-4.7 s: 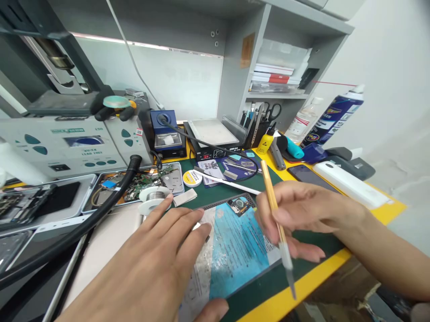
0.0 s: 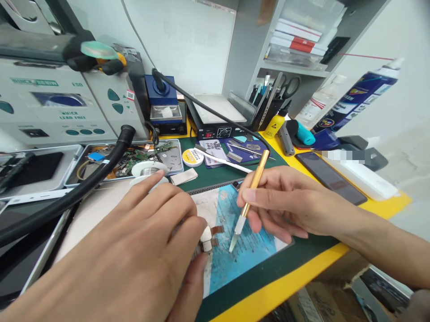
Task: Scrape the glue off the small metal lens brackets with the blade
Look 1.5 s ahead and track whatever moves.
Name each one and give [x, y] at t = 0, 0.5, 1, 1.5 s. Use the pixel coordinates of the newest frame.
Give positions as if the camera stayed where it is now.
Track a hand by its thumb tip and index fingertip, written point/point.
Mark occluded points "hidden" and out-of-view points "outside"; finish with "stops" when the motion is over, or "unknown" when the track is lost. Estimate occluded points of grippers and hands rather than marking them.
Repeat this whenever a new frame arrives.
gold-handled craft knife: [250, 198] [253, 196] [250, 189] [249, 188]
right hand: [238, 195]/[244, 213] [242, 191]/[244, 212] [240, 186]/[239, 213] [233, 189]/[233, 216]

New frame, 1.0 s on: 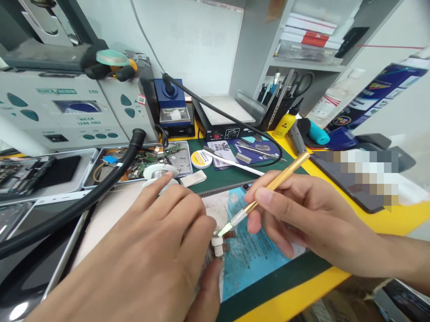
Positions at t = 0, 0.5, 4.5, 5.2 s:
gold-handled craft knife: [263, 193] [262, 192] [275, 189] [274, 194]
left hand: [217, 251]/[213, 243] [216, 253]/[207, 251] [206, 268]/[226, 233] [208, 249]/[227, 241]
right hand: [253, 191]/[252, 218] [246, 193]/[246, 221] [256, 196]/[276, 220] [257, 202]/[273, 224]

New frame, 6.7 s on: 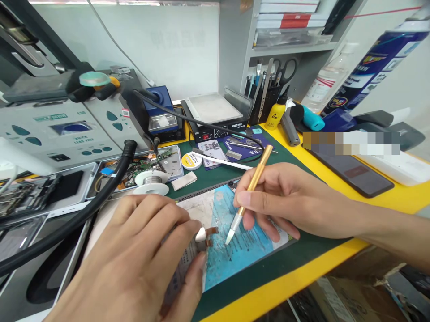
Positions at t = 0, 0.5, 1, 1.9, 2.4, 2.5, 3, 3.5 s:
right hand: [230, 211]/[245, 214] [233, 221]/[247, 219] [230, 218]/[242, 215] [232, 228]/[240, 220] [230, 223]/[239, 218] [231, 226]/[241, 220] [231, 223]/[242, 217] [228, 220]/[240, 214]

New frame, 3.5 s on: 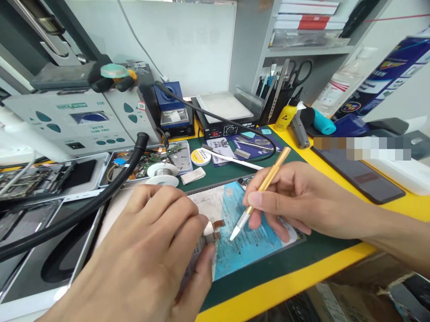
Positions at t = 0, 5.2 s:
gold-handled craft knife: [260, 192] [378, 158]
right hand: [242, 214]/[251, 209] [340, 168]/[322, 193]

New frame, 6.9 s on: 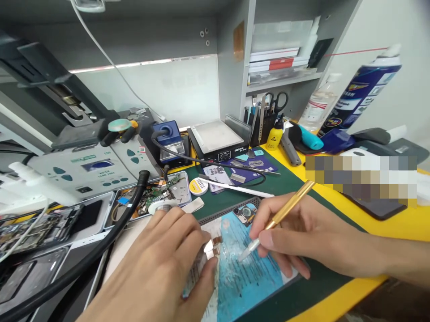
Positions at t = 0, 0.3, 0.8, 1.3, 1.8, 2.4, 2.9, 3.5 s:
gold-handled craft knife: [277, 218] [274, 219] [270, 209] [269, 211] [266, 264] [302, 241] [290, 234] [296, 255]
left hand: [208, 249]/[210, 253] [224, 259]/[228, 254] [213, 242]/[226, 247] [210, 244]/[225, 253] [214, 261]/[229, 278] [203, 254]/[211, 272] [186, 246]/[195, 252] [190, 260]/[207, 245]
right hand: [255, 240]/[257, 240] [253, 241]/[252, 237] [253, 222]/[245, 219] [275, 198]/[258, 194] [271, 292]/[240, 268] [281, 272]/[254, 246] [256, 271]/[267, 261] [255, 281]/[253, 285]

